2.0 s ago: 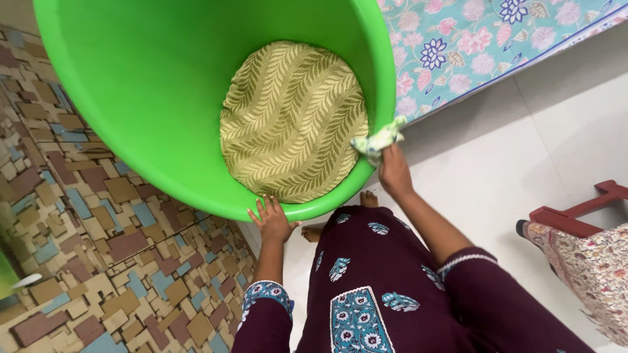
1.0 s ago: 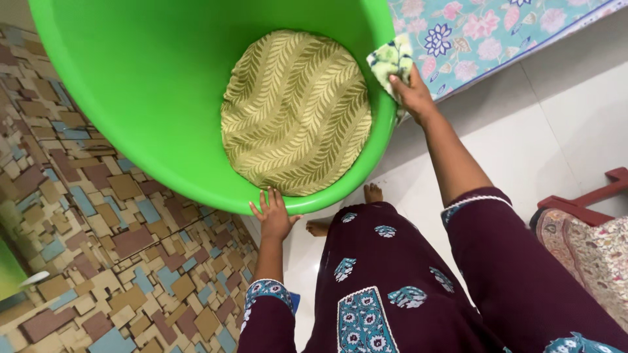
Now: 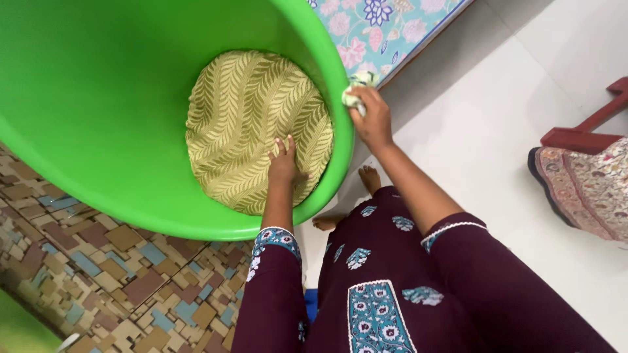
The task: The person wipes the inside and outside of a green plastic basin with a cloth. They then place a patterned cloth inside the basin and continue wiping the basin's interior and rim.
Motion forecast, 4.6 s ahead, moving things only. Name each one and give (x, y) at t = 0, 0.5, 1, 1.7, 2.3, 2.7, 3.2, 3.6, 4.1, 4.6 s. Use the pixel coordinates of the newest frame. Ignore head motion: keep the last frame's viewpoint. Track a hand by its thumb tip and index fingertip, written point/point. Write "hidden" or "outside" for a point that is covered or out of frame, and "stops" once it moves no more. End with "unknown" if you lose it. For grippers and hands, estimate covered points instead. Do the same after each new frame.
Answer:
green plastic basin with cushion: (182, 101) (186, 108) (178, 110) (179, 109) (182, 113) (184, 120) (181, 131) (195, 127) (200, 136) (204, 106)
white and green wiping cloth: (359, 90) (358, 102) (359, 99) (364, 108) (360, 113) (339, 74) (313, 88) (252, 9) (280, 66) (295, 37)
left hand: (311, 181)/(290, 136) (312, 183)/(293, 139) (310, 183)/(289, 140) (312, 181)/(291, 139) (311, 184)/(290, 141) (315, 187)/(294, 145) (315, 185)/(292, 145) (318, 184)/(297, 144) (320, 182)/(298, 145) (208, 202)/(167, 200)
right hand: (352, 111)/(352, 96) (362, 114)/(356, 108) (361, 112)/(356, 106) (357, 120)/(361, 117) (356, 131)/(357, 126) (337, 94)/(330, 87) (342, 132)/(332, 114) (302, 56)/(300, 41) (339, 100)/(339, 73) (330, 53)/(337, 17)

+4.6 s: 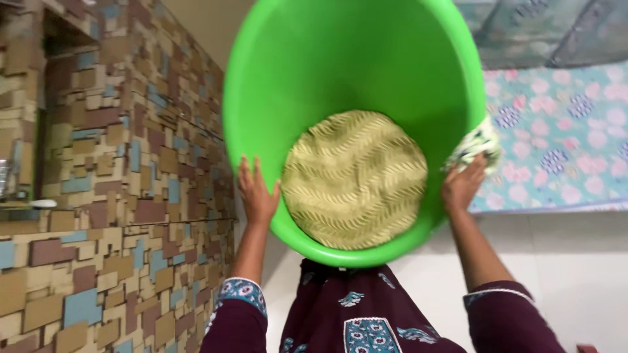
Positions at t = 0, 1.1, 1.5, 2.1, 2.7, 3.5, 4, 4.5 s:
green plastic basin with cushion: (353, 123) (319, 98) (328, 94) (293, 120) (349, 106) (306, 115) (328, 187) (359, 245)
white and green wiping cloth: (475, 147) (111, 42) (134, 128) (55, 202) (30, 176) (30, 176) hidden hidden
left hand: (280, 184)/(257, 157) (231, 145)/(202, 129) (221, 156)/(216, 148) (117, 173)/(112, 183) (213, 129)/(207, 123) (204, 138)/(206, 136) (222, 206)/(230, 195) (253, 202)/(269, 180)
right hand: (453, 164)/(482, 151) (212, 107)/(193, 97) (219, 157)/(212, 147) (211, 146)/(209, 140) (247, 187)/(265, 140) (298, 251)/(294, 216) (315, 302)/(316, 275) (370, 340)/(368, 321)

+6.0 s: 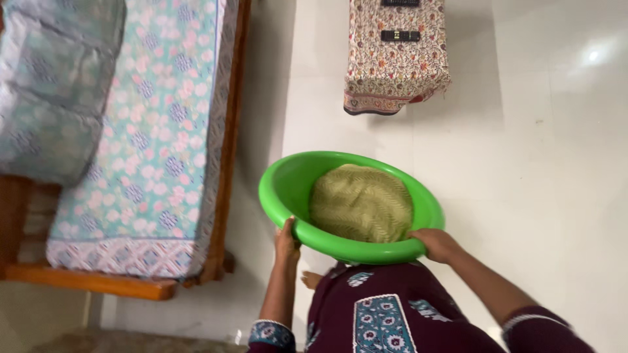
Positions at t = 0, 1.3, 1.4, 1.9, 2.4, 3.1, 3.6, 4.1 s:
green plastic basin with cushion: (351, 206) (341, 241) (343, 244) (347, 254) (349, 235) (319, 131) stops
left hand: (291, 218)/(292, 218) (348, 296)/(314, 316) (354, 302)/(320, 323) (365, 318)/(334, 338) (370, 303)/(338, 321) (210, 222)/(161, 226) (170, 247)/(106, 268) (228, 301)/outside
right hand: (424, 248)/(406, 237) (438, 236)/(427, 206) (443, 230)/(433, 200) (469, 201)/(459, 168) (481, 157)/(470, 122) (358, 45)/(342, 6) (259, 16)/outside (201, 84)/(189, 67)

